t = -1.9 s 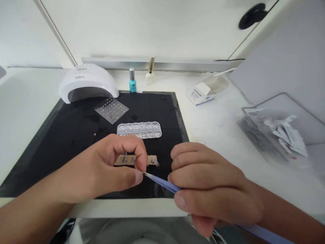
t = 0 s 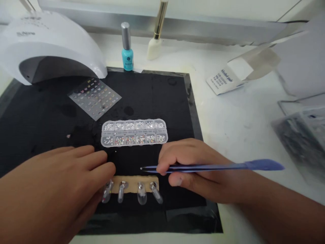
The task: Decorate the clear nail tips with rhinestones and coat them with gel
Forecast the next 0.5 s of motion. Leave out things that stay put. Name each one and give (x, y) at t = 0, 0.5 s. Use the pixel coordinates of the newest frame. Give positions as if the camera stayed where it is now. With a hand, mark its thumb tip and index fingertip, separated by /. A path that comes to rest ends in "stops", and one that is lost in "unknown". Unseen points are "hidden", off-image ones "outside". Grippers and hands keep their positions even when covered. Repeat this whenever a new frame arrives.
left hand: (125, 185)/(128, 190) (118, 181)/(125, 190)

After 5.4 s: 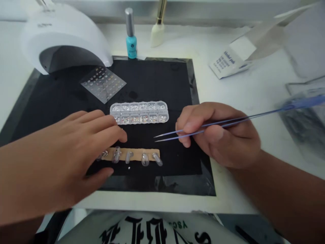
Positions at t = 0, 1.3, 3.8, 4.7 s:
purple tweezers: (241, 119) (175, 205) (246, 155) (248, 113)
tiny silver rhinestone: (129, 167) (101, 181) (166, 141) hidden
right hand: (234, 133)/(209, 138) (164, 191)/(159, 182) (214, 177)/(198, 167) (243, 125)/(220, 127)

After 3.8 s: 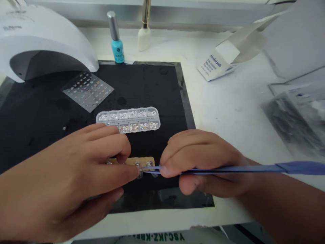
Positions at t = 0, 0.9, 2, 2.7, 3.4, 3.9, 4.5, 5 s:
purple tweezers: (239, 169) (237, 122) (230, 119) (229, 118) (227, 117) (226, 118) (209, 147) (209, 147)
left hand: (147, 171)/(160, 176) (148, 178)/(159, 180) (145, 171)/(166, 178) (156, 169)/(159, 181) (163, 163)/(161, 181) (160, 164)/(159, 181) (142, 168)/(153, 151) (144, 173)/(151, 161)
right hand: (205, 199)/(189, 182) (233, 136)/(210, 137) (221, 126)/(202, 130) (220, 125)/(201, 132) (227, 123)/(206, 128) (230, 125)/(207, 130) (196, 170)/(188, 175) (198, 171)/(185, 171)

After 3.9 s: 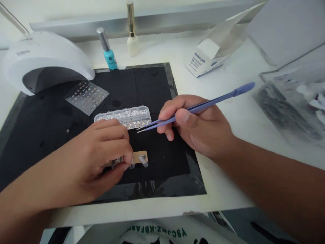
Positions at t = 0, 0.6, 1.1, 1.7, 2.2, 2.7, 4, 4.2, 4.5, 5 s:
purple tweezers: (197, 108) (188, 135) stops
left hand: (152, 155)/(152, 169) (139, 161)/(147, 145) (141, 165)/(146, 154) (144, 157)/(139, 166) (145, 156)/(139, 166) (144, 157)/(140, 166) (145, 157)/(138, 165) (146, 157)/(140, 164) (145, 157)/(139, 165) (144, 156)/(138, 165)
right hand: (196, 113)/(187, 121) (176, 154)/(173, 161) (177, 154)/(171, 157) (177, 153)/(172, 158) (176, 154)/(170, 159) (176, 153)/(171, 158) (179, 148)/(171, 154) (178, 152)/(172, 155) stops

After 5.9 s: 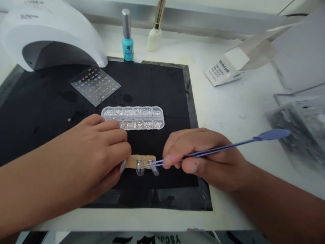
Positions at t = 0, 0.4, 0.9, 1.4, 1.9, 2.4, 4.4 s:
purple tweezers: (218, 149) (217, 150) (217, 150) (217, 150) (216, 147) (216, 147) (192, 113)
left hand: (150, 158)/(145, 167) (150, 159)/(144, 167) (148, 160)/(142, 170) (150, 160)/(143, 167) (150, 160)/(144, 167) (150, 161)/(143, 167) (122, 90)/(123, 70)
right hand: (203, 172)/(190, 170) (198, 166)/(189, 171) (198, 166)/(189, 170) (196, 163)/(189, 171) (201, 164)/(190, 170) (201, 163)/(190, 169) (217, 118)/(201, 110)

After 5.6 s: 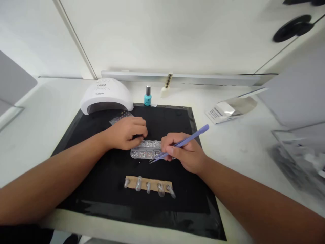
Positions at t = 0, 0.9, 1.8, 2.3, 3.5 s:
purple tweezers: (180, 144) (187, 150) (196, 152) (199, 157) (199, 160)
clear rhinestone compartment box: (152, 150) (157, 154) (160, 160) (163, 161) (163, 161)
left hand: (169, 141)/(167, 141) (169, 158)/(163, 156) (169, 146)/(162, 152) stops
right hand: (187, 148)/(189, 155) (183, 156)/(188, 162) (178, 151)/(181, 158) (176, 154)/(179, 161) (176, 157)/(177, 162)

